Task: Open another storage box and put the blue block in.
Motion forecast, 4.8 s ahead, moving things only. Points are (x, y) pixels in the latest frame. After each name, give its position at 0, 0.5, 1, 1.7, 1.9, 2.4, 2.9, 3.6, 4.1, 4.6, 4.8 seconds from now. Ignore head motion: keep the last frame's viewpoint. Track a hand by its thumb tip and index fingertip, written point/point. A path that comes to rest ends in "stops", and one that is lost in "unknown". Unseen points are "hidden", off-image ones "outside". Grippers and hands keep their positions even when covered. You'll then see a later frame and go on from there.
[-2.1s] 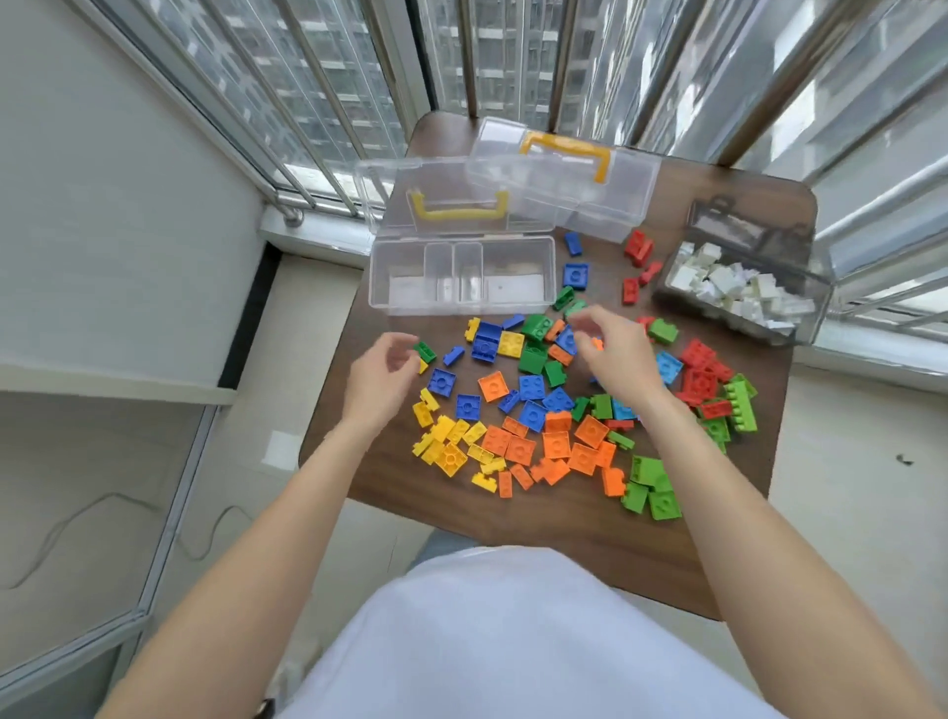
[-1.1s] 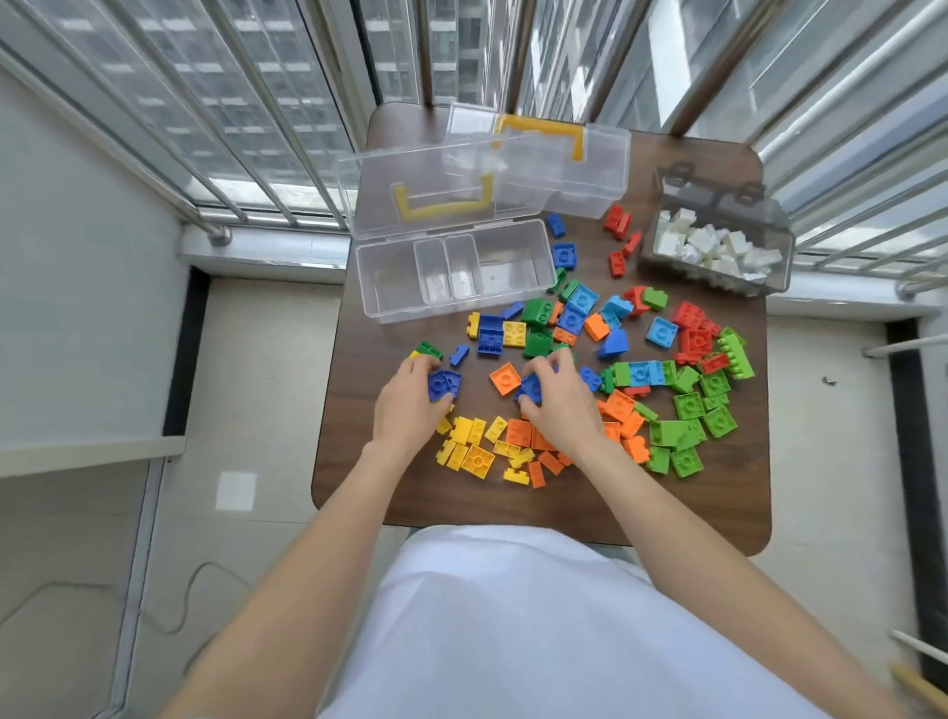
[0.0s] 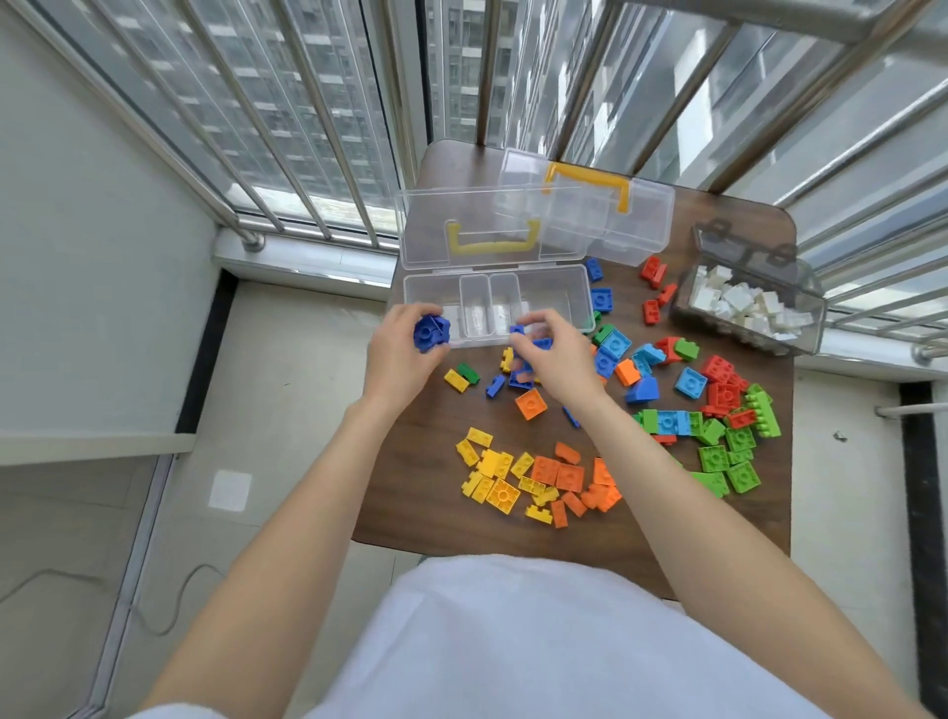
bunch of dark blue square blocks: (431, 332) (466, 299) (475, 307) (479, 316) stops
small bunch of dark blue blocks: (530, 338) (510, 304) (502, 309) hidden hidden hidden hidden hidden hidden hidden hidden
narrow dark blue block: (495, 385) (495, 385) (495, 385) (495, 385) (495, 385) (485, 395) (490, 392) (470, 304) (469, 307) (472, 303) hidden
cluster of dark blue blocks: (521, 375) (521, 375) (521, 375) (521, 375) (521, 375) (516, 376) (543, 393) (489, 282) (472, 291) (491, 290) (483, 286)
left hand: (445, 345)/(439, 313) (481, 310)/(471, 281) (457, 315)/(472, 268) (473, 327)/(468, 300) (517, 373)/(517, 351) (481, 405)/(492, 374) (489, 395)/(502, 360) (482, 320)/(471, 290) (480, 319)/(469, 295) (479, 309)/(467, 302) (476, 311)/(466, 304)
right hand: (515, 333)/(517, 322) (504, 293)/(504, 290) (485, 317)/(485, 286) (536, 328)/(525, 312) (574, 376)/(565, 364) (517, 389)/(515, 347) (530, 399)/(548, 376) (495, 295)/(479, 262) (476, 293)/(469, 279) (490, 289)/(492, 270) (485, 288)/(479, 267)

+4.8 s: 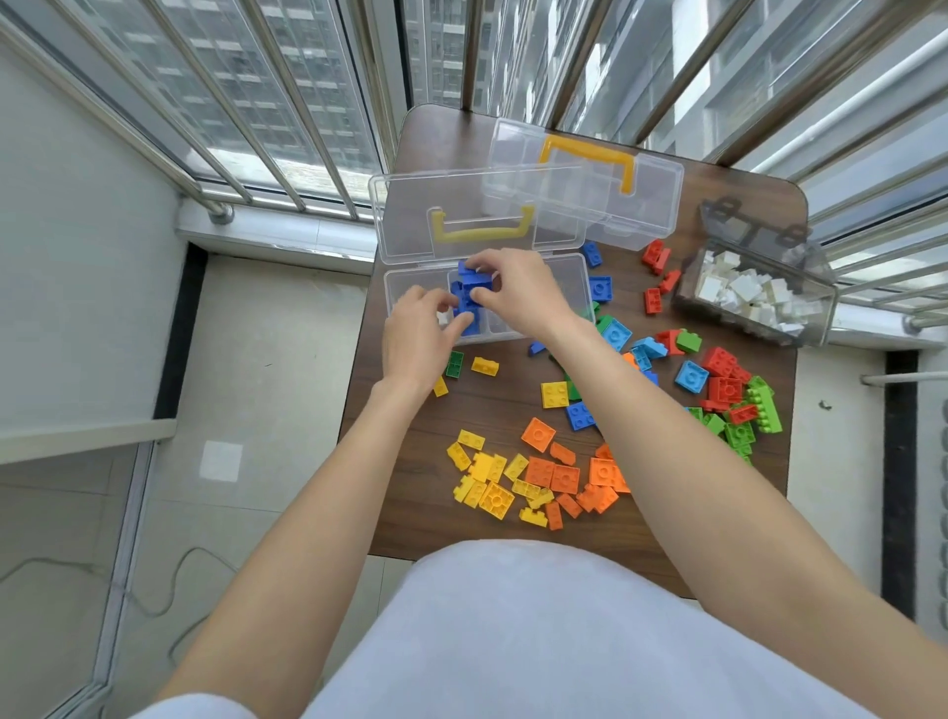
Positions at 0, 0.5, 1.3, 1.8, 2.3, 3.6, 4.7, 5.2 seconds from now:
cluster of dark blue blocks: (472, 282) (475, 288) (469, 290) (475, 288) (469, 302) stops
left hand: (465, 309)/(454, 300) (469, 320)/(456, 276) (472, 325)/(449, 281) (471, 325)/(451, 280) (460, 328)/(452, 288) (472, 325)/(469, 293) (562, 430)/(557, 398) (588, 432)/(580, 404)
right hand: (475, 284)/(468, 260) (496, 291)/(476, 267) (476, 272)/(472, 272) (478, 281)/(481, 265) (468, 318)/(474, 305) (520, 346)/(515, 325) (673, 423)/(669, 409) (661, 428)/(666, 391)

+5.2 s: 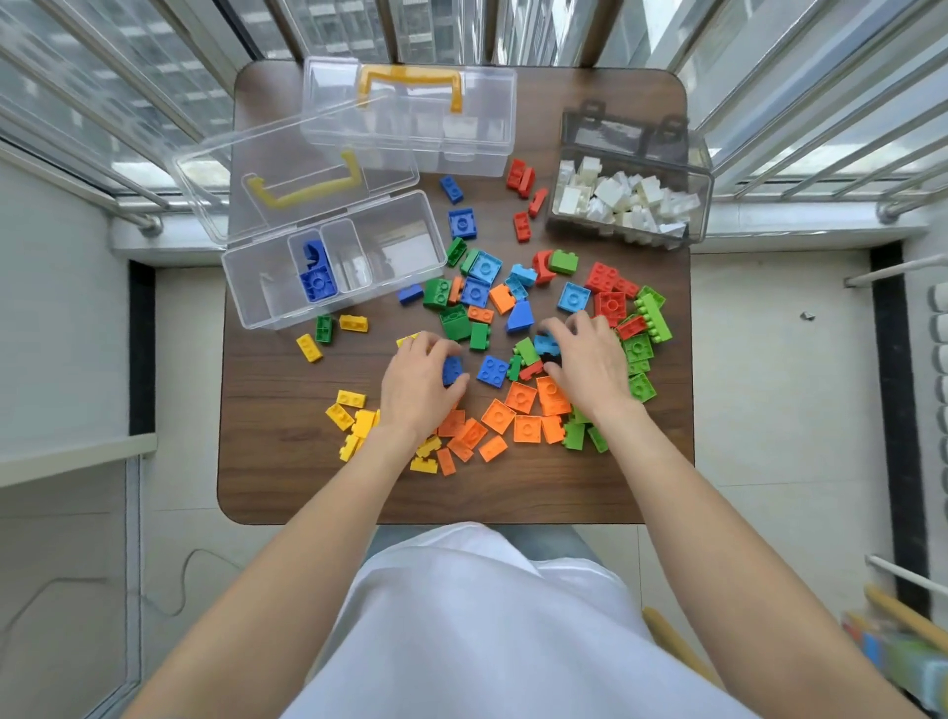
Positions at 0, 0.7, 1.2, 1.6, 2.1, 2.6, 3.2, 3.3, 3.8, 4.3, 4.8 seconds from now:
small bunch of light blue blocks: (520, 279) (524, 306) (524, 328) (523, 313) (391, 336) (351, 322) (342, 257) (344, 256) hidden hidden hidden
bunch of light blue square blocks: (547, 344) (574, 280) (554, 309) (563, 310) (491, 259) (492, 291) (389, 237) (380, 236) (341, 241) stops
left hand: (463, 371)/(455, 345) (528, 309)/(519, 293) (517, 338)/(511, 309) (527, 328)/(526, 305) (410, 340)/(403, 319) (375, 332)/(342, 301) (343, 271)/(331, 224) (350, 270)/(330, 224) (319, 294)/(301, 256) (316, 297)/(301, 263) (312, 296)/(300, 266)
right hand: (546, 356)/(547, 317) (580, 292)/(577, 278) (558, 326)/(551, 297) (552, 317)/(553, 304) (497, 262)/(501, 243) (486, 303)/(498, 282) (374, 252)/(385, 237) (364, 251)/(375, 237) (333, 254)/(345, 226) (337, 264)/(342, 224) (341, 261)/(349, 224)

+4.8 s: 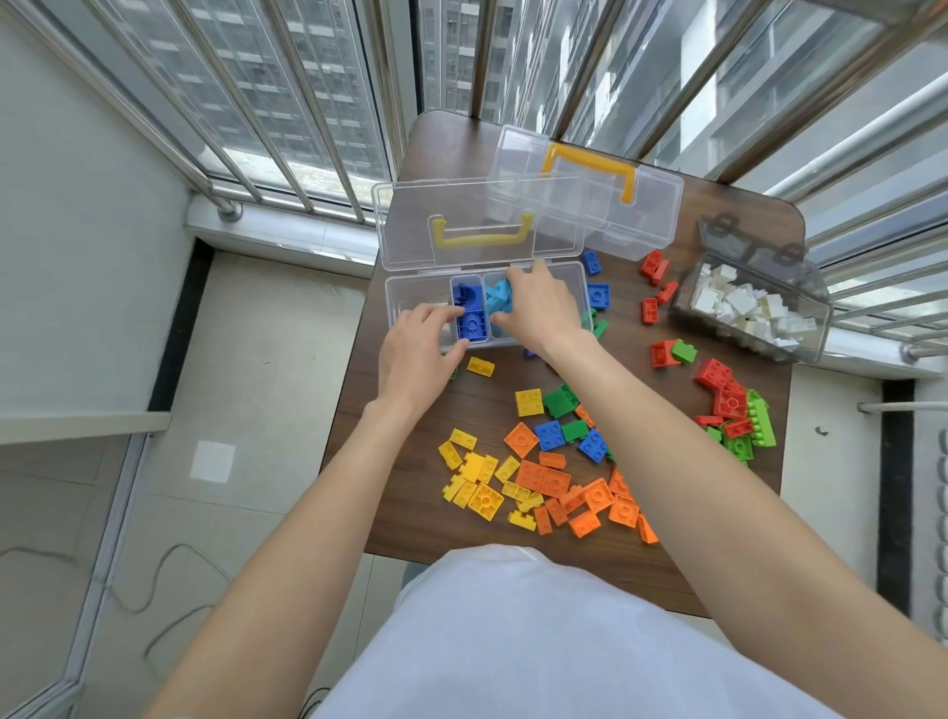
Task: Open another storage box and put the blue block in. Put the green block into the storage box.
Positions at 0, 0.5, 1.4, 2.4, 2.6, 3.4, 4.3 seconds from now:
bunch of light green blocks: hidden hidden hidden hidden (624, 438) (624, 438) (656, 436)
left hand: (465, 337)/(457, 306) (493, 291)/(494, 277) (494, 308)/(495, 274) (532, 350)/(538, 324) (611, 447)/(624, 421) (606, 451)/(621, 436) (691, 476)/(700, 439)
right hand: (497, 311)/(509, 277) (506, 320)/(509, 294) (509, 317)/(509, 304) (577, 367)/(565, 342) (686, 476)/(683, 451) (682, 507)/(701, 450) (701, 508)/(718, 476)

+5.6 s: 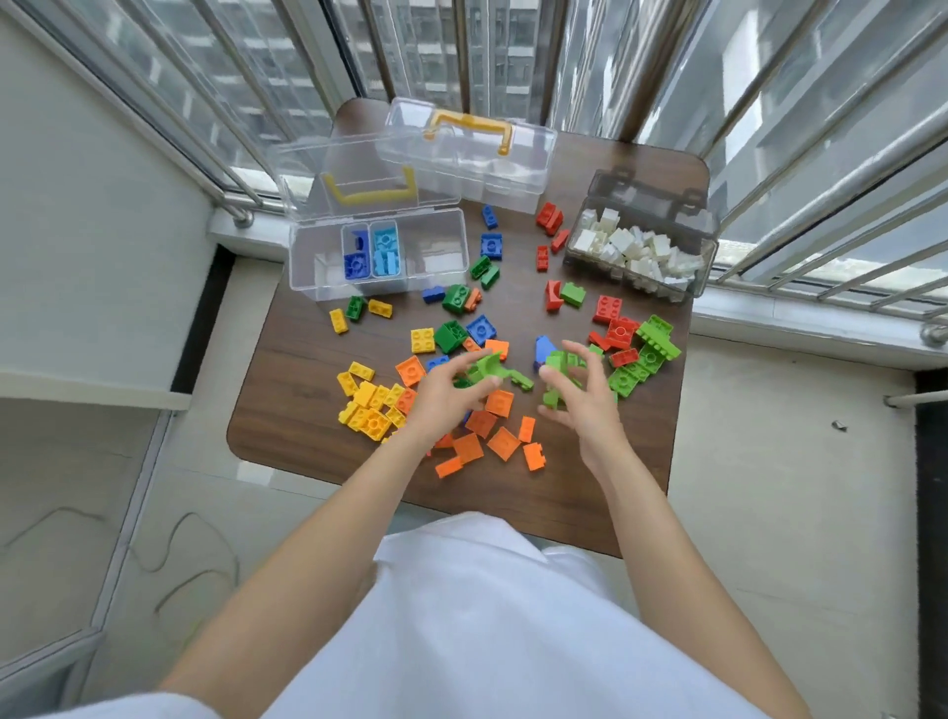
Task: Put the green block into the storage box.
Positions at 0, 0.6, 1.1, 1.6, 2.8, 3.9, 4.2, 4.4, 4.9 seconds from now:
bunch of light green blocks: (489, 371) (428, 248) (415, 256) stops
bunch of light green blocks: (561, 372) (451, 238) (442, 255) stops
small dark green block: hidden hidden hidden hidden (434, 258) (328, 275) stops
handful of light green blocks: hidden hidden hidden hidden hidden (621, 366) (621, 366) (616, 383) (610, 388)
left hand: (499, 376)/(493, 345) (432, 256)/(418, 214) (403, 267)/(402, 219) (389, 282)/(392, 257) (380, 277)/(387, 265) (483, 359)/(494, 339) (519, 403)/(529, 383) (517, 374)/(533, 370) (552, 388)/(569, 374)
right hand: (539, 365)/(558, 341) (424, 247)/(435, 212) (462, 255)/(445, 214) (441, 258)/(436, 251) (424, 256)/(418, 242) (573, 394)/(569, 375) (589, 410)/(607, 382) (591, 408)/(597, 401) (601, 396)/(615, 379)

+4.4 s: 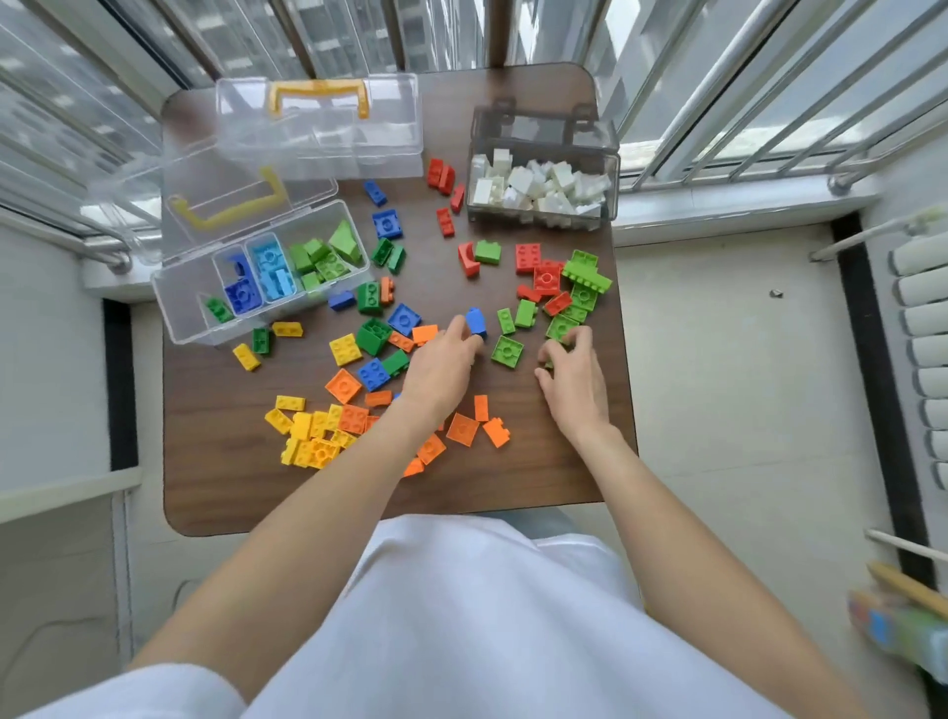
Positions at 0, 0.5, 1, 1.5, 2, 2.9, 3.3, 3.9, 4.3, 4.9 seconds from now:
small bunch of light green blocks: (508, 348) (511, 349) (520, 322) (511, 342) (493, 344) (496, 350) (357, 294) (326, 261) stops
handful of light green blocks: (558, 335) (554, 341) (572, 317) (567, 335) (564, 340) (549, 361) (422, 285) (342, 248) stops
left hand: (457, 356)/(473, 345) (496, 359)/(510, 339) (521, 360)/(509, 286) (513, 370)/(517, 325) (492, 360)/(495, 330) (505, 356)/(496, 334) (359, 283)/(343, 278) (281, 238)/(288, 216) (336, 269)/(346, 255) (426, 359)/(449, 338)
right hand: (542, 366)/(546, 357) (549, 350)/(558, 329) (563, 328)/(575, 284) (546, 362)/(548, 315) (560, 353)/(562, 334) (537, 363)/(538, 352) (395, 292)/(394, 276) (313, 231)/(313, 215) (398, 259)/(381, 255) (579, 312)/(573, 256)

